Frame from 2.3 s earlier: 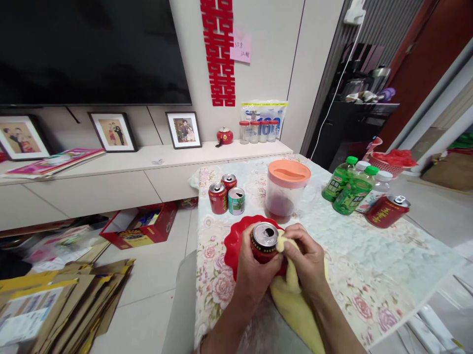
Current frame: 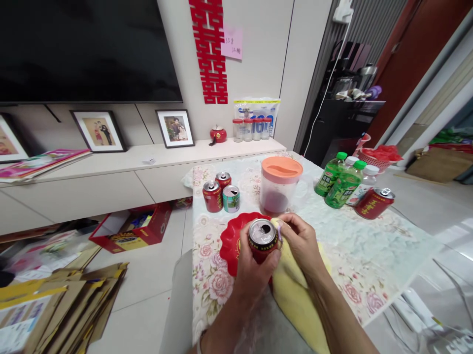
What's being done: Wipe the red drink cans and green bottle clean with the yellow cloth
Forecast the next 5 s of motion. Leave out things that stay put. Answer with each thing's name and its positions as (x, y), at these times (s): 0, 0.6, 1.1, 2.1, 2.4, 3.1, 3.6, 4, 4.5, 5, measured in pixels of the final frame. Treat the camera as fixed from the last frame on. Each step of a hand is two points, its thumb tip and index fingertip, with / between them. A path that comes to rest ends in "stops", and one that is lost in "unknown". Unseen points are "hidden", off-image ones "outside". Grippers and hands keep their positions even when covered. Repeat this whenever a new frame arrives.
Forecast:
red drink can: (263, 241) (258, 237) (251, 239) (250, 233) (262, 215) (258, 215) (258, 218) (261, 218) stops
yellow cloth: (297, 293) (288, 290) (290, 292) (295, 283) (298, 280) (284, 278) stops
right hand: (275, 221)/(275, 225) (278, 233)/(276, 229) (271, 230)/(268, 234) (291, 223)/(291, 228) (292, 209)/(290, 214) (273, 207)/(269, 212) (274, 210)/(271, 209) (278, 207)/(273, 208) (275, 212)/(272, 210) (279, 208)/(276, 209)

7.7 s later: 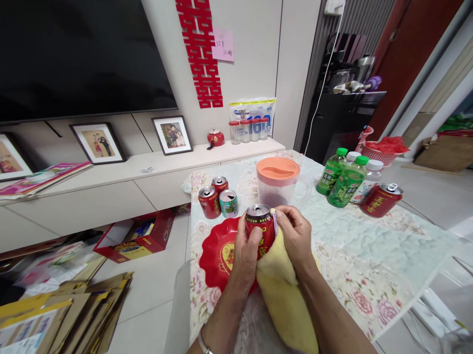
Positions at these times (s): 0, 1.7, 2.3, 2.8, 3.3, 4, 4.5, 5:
red drink can: (260, 227) (250, 225) (259, 228) (249, 223) (262, 225) (262, 225) (256, 225) (255, 225)
left hand: (258, 225)/(255, 211) (244, 218)/(249, 216) (261, 223)/(256, 213) (245, 218)/(245, 211) (272, 230)/(255, 214) (275, 234)/(257, 213) (265, 232)/(250, 213) (272, 232)/(248, 212)
right hand: (276, 211)/(273, 213) (259, 230)/(262, 231) (270, 218)/(273, 218) (257, 229)/(261, 230) (276, 213)/(278, 216) (277, 211)/(278, 215) (263, 230)/(266, 229) (272, 211)/(270, 219)

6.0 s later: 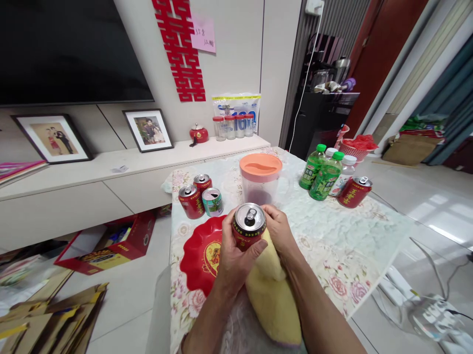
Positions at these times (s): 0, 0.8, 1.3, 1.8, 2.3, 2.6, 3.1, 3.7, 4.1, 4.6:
red drink can: (249, 226) (242, 222) (240, 221) (242, 222) (240, 221) (237, 221) (243, 225) (234, 223) (243, 224) (241, 224)
left hand: (265, 237)/(240, 209) (257, 228)/(236, 210) (255, 227)/(232, 209) (249, 223)/(236, 210) (249, 228)/(227, 209) (251, 226)/(231, 213) (257, 229)/(240, 215) (242, 224)/(225, 212) (244, 224)/(233, 211) (246, 230)/(227, 210)
right hand: (255, 207)/(254, 217) (260, 209)/(257, 211) (250, 210)/(250, 211) (257, 213)/(256, 211) (249, 210)/(249, 214) (249, 212)/(248, 217) (258, 211)/(256, 216) (247, 213)/(249, 220) (259, 212)/(257, 212) (246, 213)/(246, 212)

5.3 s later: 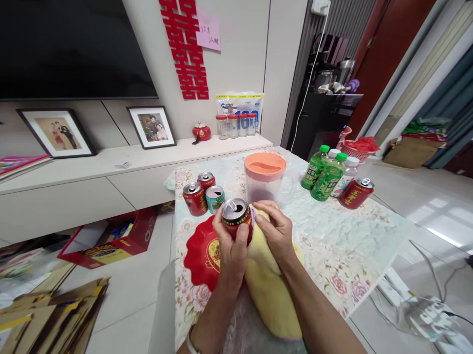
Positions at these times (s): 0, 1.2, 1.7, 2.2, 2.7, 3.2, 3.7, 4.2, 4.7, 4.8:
left hand: (241, 221)/(224, 207) (244, 222)/(226, 210) (248, 221)/(228, 207) (247, 221)/(232, 208) (246, 224)/(226, 210) (253, 224)/(232, 207) (245, 222)/(229, 208) (251, 224)/(226, 204) (241, 220)/(230, 208) (242, 221)/(229, 209)
right hand: (256, 215)/(251, 205) (252, 218)/(253, 218) (255, 216)/(253, 217) (258, 215)/(256, 210) (252, 216)/(249, 220) (261, 211)/(256, 211) (254, 212)/(250, 213) (254, 216)/(249, 220) (257, 216)/(255, 212) (256, 214)/(255, 212)

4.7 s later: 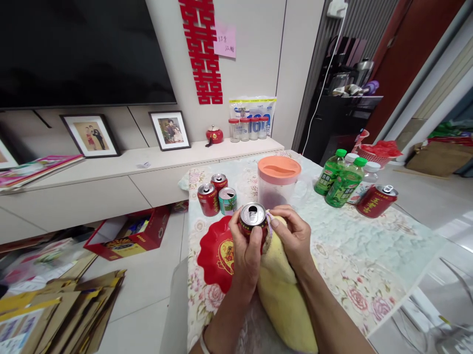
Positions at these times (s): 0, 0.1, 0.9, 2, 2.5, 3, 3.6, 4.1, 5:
red drink can: (253, 222) (253, 222) (253, 223) (248, 223) (246, 221) stops
left hand: (255, 222)/(244, 209) (256, 223)/(242, 210) (261, 224)/(242, 211) (260, 224)/(235, 207) (249, 221)/(239, 210) (249, 221)/(232, 208) (255, 222)/(241, 212) (256, 221)/(233, 207) (249, 221)/(232, 209)
right hand: (272, 219)/(269, 215) (270, 217)/(269, 215) (270, 216)/(264, 215) (262, 222)/(258, 218) (267, 219)/(262, 210) (262, 222)/(255, 221) (266, 225)/(263, 213) (264, 229)/(258, 223) (264, 227)/(263, 220)

